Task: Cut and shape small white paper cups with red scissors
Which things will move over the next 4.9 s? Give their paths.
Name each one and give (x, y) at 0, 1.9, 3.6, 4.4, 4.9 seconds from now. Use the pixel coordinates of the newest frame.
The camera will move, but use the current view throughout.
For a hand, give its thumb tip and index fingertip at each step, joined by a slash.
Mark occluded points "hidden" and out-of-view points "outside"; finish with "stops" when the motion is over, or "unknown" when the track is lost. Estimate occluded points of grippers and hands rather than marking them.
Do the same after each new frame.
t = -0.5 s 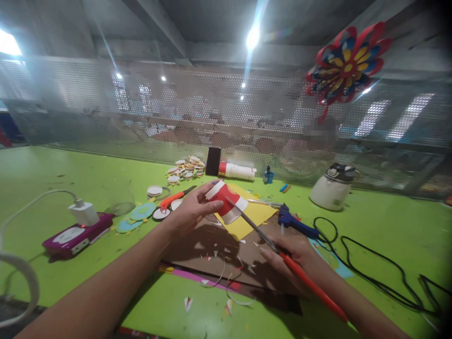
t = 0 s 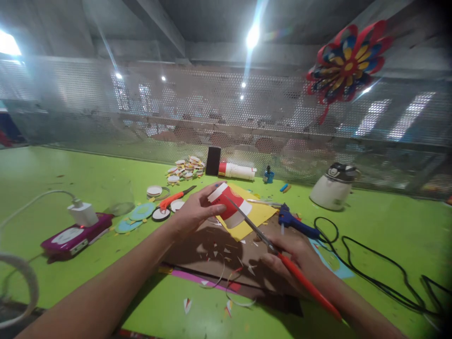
red-handled scissors: (277, 252) (277, 252) (281, 251) (282, 255) (288, 257)
red and white paper cup: (230, 204) (232, 208) (227, 203) (237, 212) (238, 222)
left hand: (227, 205)/(228, 184) (229, 211)/(230, 190) (217, 195)/(217, 185) (225, 213)/(223, 196) (231, 228)/(231, 207)
right hand: (260, 255)/(262, 253) (261, 256)/(251, 243) (267, 256)/(258, 249) (266, 264)/(261, 265) (275, 266)/(263, 255)

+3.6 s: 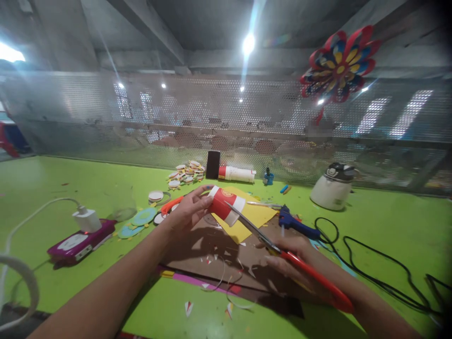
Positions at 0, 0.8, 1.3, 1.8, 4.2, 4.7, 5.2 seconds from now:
red-handled scissors: (280, 251) (281, 256) (287, 258) (290, 258) hidden hidden (279, 258)
red and white paper cup: (226, 205) (235, 214) (237, 224) (235, 225) (234, 199) stops
left hand: (215, 198)/(216, 188) (223, 215)/(221, 199) (230, 230)/(230, 210) (226, 231)/(230, 212) (231, 218)/(226, 193) stops
right hand: (266, 257)/(258, 251) (265, 265)/(261, 267) (274, 267)/(263, 256) (281, 266)/(273, 263) unknown

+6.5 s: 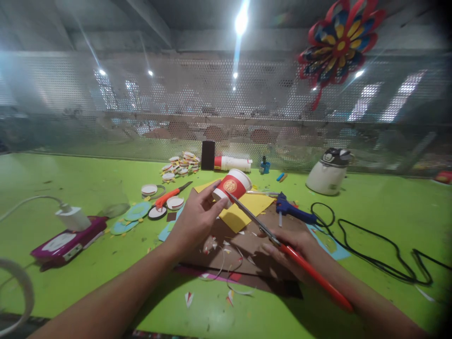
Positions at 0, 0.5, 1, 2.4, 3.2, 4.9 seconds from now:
left hand: (227, 199)/(224, 181) (228, 205)/(225, 183) (227, 196)/(233, 192) stops
right hand: (265, 244)/(259, 242) (264, 244)/(259, 244) (265, 242)/(258, 239) (266, 242)/(255, 234) (267, 241)/(258, 238) (263, 243)/(251, 232)

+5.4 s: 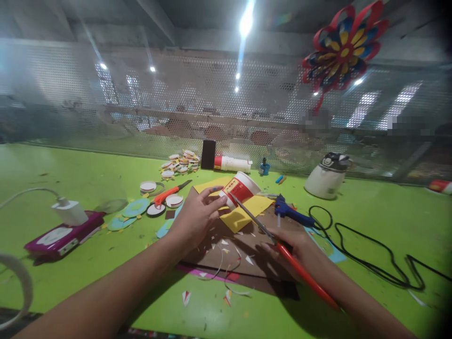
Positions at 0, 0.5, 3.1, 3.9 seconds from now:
left hand: (230, 197)/(226, 189) (232, 204)/(226, 191) (234, 200)/(231, 199) (230, 197)/(232, 198)
right hand: (264, 244)/(257, 244) (262, 244)/(251, 236) (265, 246)/(257, 247) (265, 243)/(258, 247)

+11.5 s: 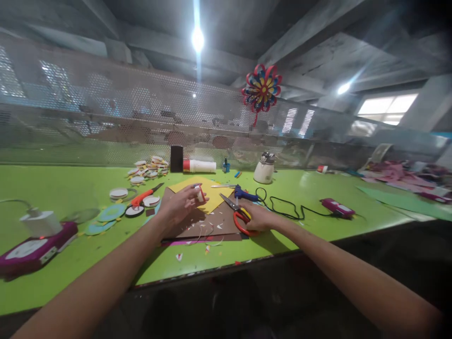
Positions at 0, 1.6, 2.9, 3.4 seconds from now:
red-handled scissors: (237, 210) (229, 200) stops
red and white paper cup: (200, 194) (198, 184) (195, 183) (192, 183)
left hand: (201, 190)/(202, 187) (205, 186)/(197, 176) (200, 182)/(200, 180) (198, 181)/(191, 178)
right hand: (240, 219)/(237, 210) (223, 210)/(222, 197) (217, 212)/(218, 211) (222, 213)/(221, 206)

